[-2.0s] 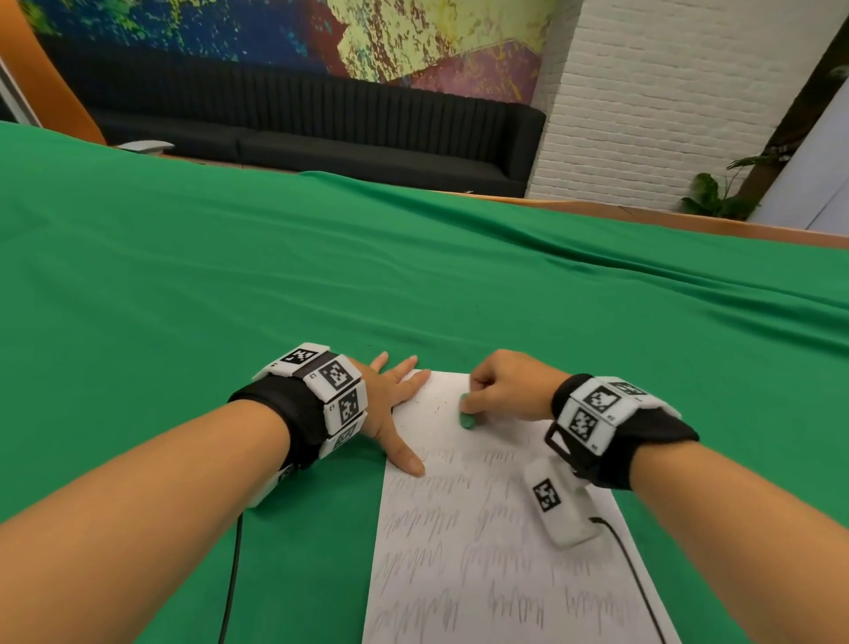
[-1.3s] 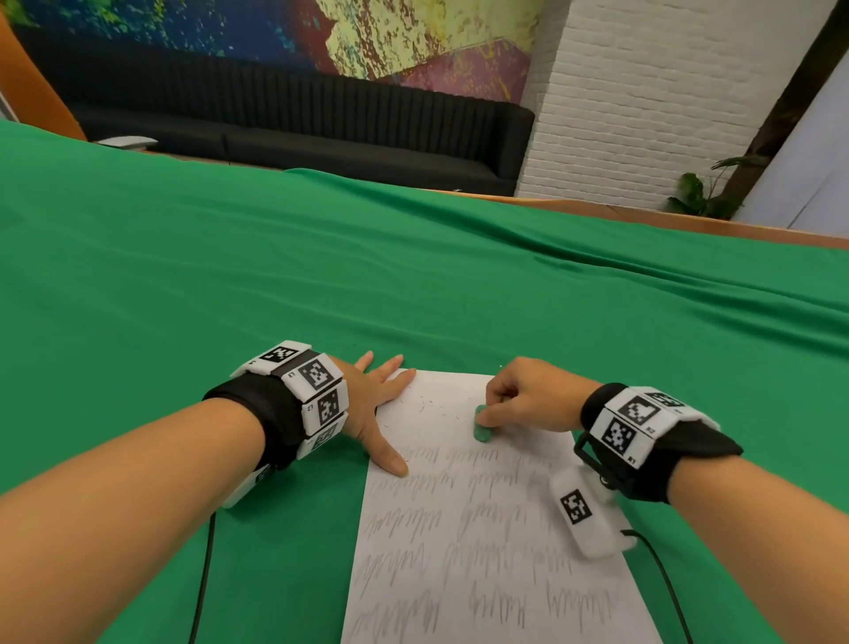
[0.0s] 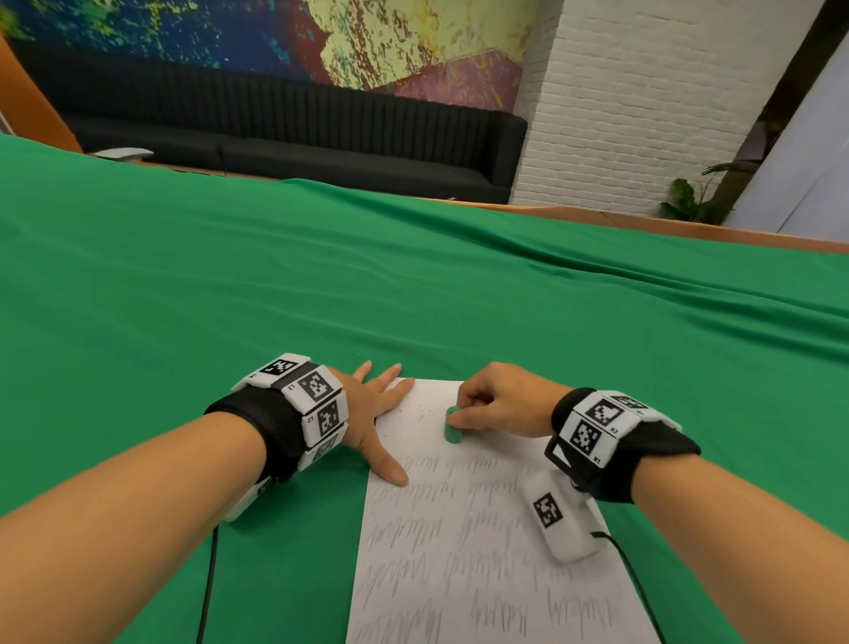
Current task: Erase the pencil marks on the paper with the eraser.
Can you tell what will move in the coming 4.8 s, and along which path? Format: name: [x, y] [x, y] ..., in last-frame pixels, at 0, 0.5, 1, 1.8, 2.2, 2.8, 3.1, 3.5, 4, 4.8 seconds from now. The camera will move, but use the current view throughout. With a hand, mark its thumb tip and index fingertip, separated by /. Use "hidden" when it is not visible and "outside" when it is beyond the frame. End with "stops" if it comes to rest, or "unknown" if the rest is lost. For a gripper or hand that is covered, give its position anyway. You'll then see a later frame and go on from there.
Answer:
small green eraser: [454, 426] [484, 400] [527, 431] [495, 429] [501, 436] [507, 438] [511, 438] [514, 423] [511, 428] [524, 430]
left hand: [395, 485]/[410, 381] [396, 481]/[410, 378] [421, 474]/[436, 389] [489, 490]/[493, 390] [492, 488]/[482, 393] [493, 489]/[488, 396] [500, 500]/[494, 399] [500, 511]/[493, 400] [518, 498]/[493, 401] [528, 501]/[489, 400]
right hand: [449, 420]/[473, 425] [479, 395]/[504, 400] [520, 419]/[551, 431] [497, 429]/[489, 417] [488, 432]/[497, 432] [501, 430]/[518, 433] [507, 429]/[528, 441] [511, 414]/[530, 424] [507, 423]/[529, 432] [520, 428]/[535, 434]

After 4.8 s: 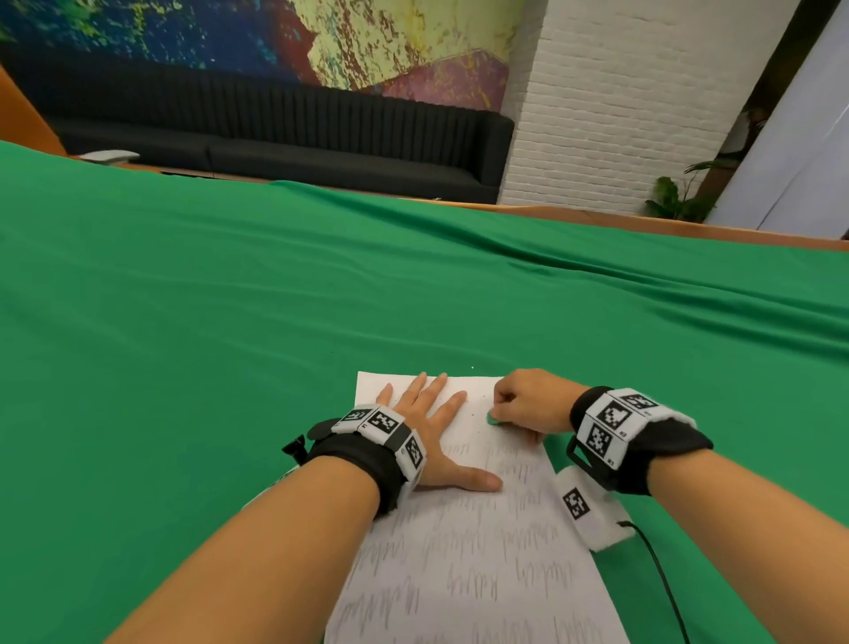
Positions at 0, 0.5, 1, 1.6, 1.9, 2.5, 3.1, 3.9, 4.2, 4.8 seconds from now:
small green eraser: [494, 418] [496, 419] [509, 415] [505, 418] [513, 418] [505, 424] [511, 434] [511, 415] [490, 407] [518, 400]
right hand: [490, 417]/[503, 422] [493, 414]/[508, 421] [503, 407]/[521, 417] [496, 414]/[525, 415] [505, 414]/[538, 418] [503, 423]/[540, 429] [510, 427]/[551, 435] [508, 412]/[543, 429] [488, 402]/[519, 421] [515, 401]/[546, 414]

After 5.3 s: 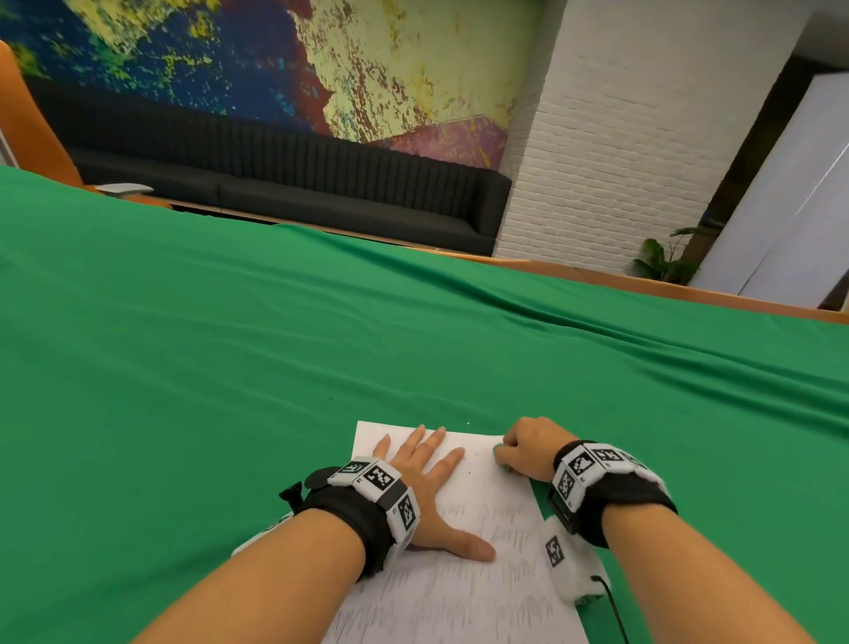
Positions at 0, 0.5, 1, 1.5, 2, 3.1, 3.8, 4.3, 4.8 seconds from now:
small green eraser: [500, 453] hidden hidden hidden [366, 501] [356, 502] [340, 450] [331, 495] [357, 499]
white paper with pencil scribbles: [443, 558] [443, 558] [453, 589] [466, 625] [453, 602] stops
left hand: [485, 554]/[460, 447] [490, 551]/[462, 446] [420, 508]/[411, 437] [362, 553]/[374, 450] [346, 564]/[365, 460] [340, 572]/[362, 461] [342, 428]/[344, 438] [344, 485]/[335, 482] [362, 496]/[356, 487]
right hand: [500, 451]/[518, 468] [478, 426]/[506, 439] [476, 423]/[488, 439] [407, 436]/[459, 475] [360, 499]/[368, 499] [355, 494]/[368, 497] [358, 544]/[375, 470] [360, 612]/[363, 467] [360, 615]/[379, 461]

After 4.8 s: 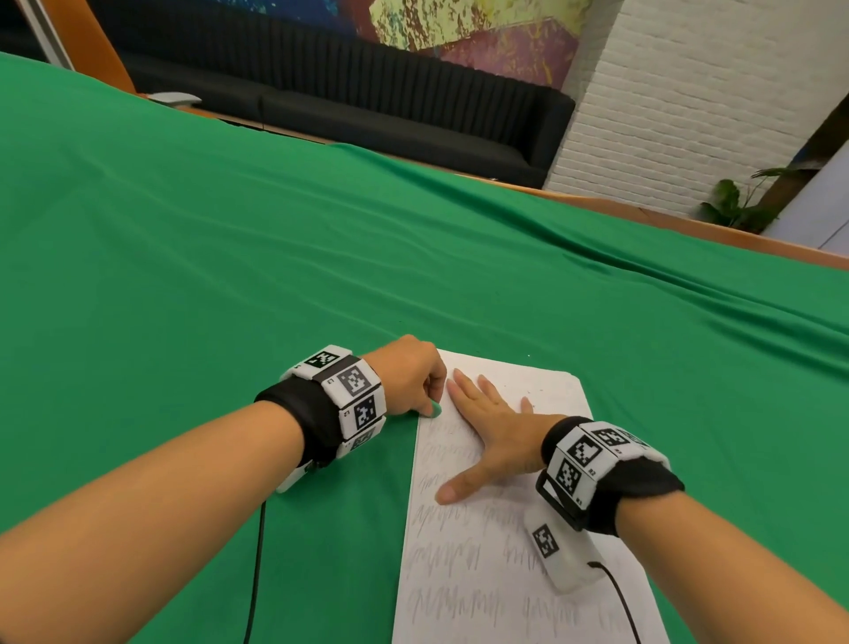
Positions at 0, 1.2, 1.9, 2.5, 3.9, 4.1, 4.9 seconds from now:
small green eraser: [434, 410] [430, 433] [435, 415] [432, 419] [442, 422] [446, 414] [452, 420]
left hand: [439, 409]/[433, 400] [432, 432]/[426, 421] [437, 416]/[429, 405] [431, 422]/[425, 411] [443, 422]/[437, 410] [447, 416]/[439, 407] [452, 422]/[445, 412]
right hand: [441, 501]/[451, 381] [444, 516]/[448, 383] [443, 516]/[448, 384] [447, 516]/[448, 384] [476, 514]/[473, 383] stops

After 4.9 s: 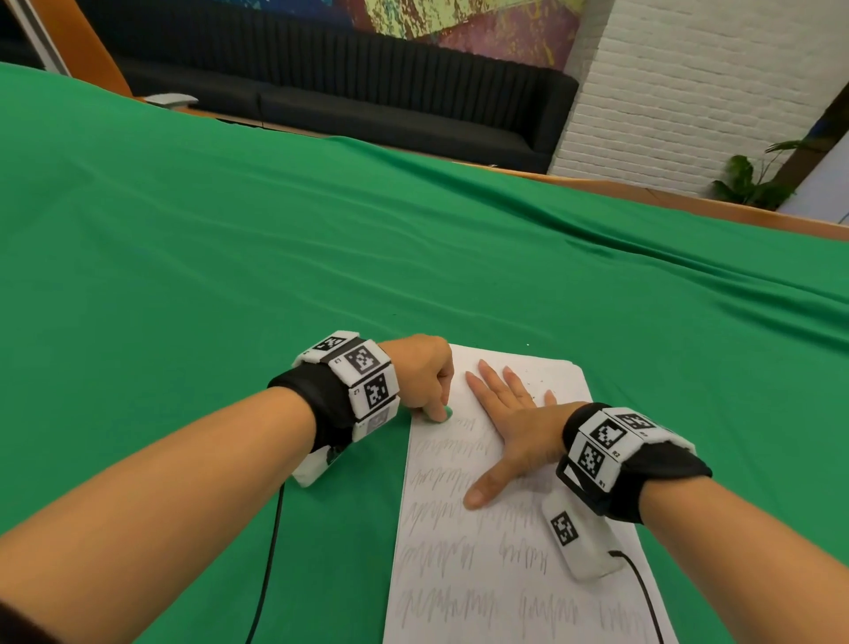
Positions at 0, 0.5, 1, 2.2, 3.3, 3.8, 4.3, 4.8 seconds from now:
small green eraser: [446, 413] [447, 400] [455, 419] [445, 416] [465, 419] [468, 410] [479, 426] [478, 427]
left hand: [447, 414]/[438, 405] [449, 403]/[441, 397] [458, 418]/[450, 408] [448, 416]/[440, 404] [467, 419]/[461, 408] [472, 410]/[460, 400] [478, 422]/[472, 410] [481, 429]/[474, 413]
right hand: [471, 510]/[469, 375] [470, 508]/[466, 374] [469, 507]/[468, 374] [469, 506]/[470, 374] [468, 506]/[468, 371] [468, 506]/[469, 372] [469, 506]/[463, 376] [515, 511]/[519, 379]

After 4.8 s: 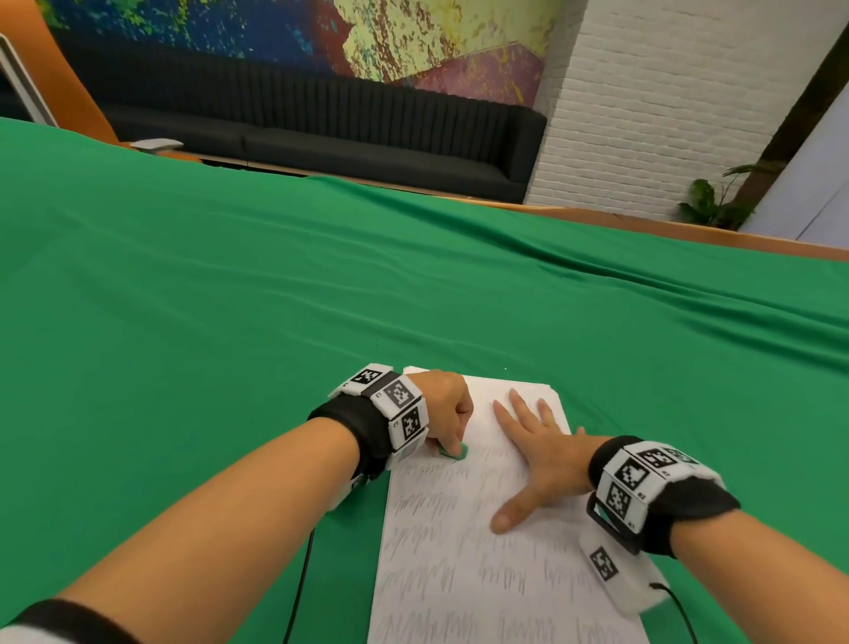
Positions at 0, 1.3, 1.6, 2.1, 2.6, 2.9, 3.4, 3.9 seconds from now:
small green eraser: [458, 451] [476, 451] [477, 445] [461, 434] [468, 454] [468, 444] [478, 451] [478, 438]
left hand: [461, 453]/[453, 438] [475, 443]/[460, 431] [474, 442]/[462, 432] [468, 436]/[455, 423] [473, 455]/[460, 443] [476, 442]/[460, 430] [482, 450]/[466, 435] [482, 442]/[465, 426]

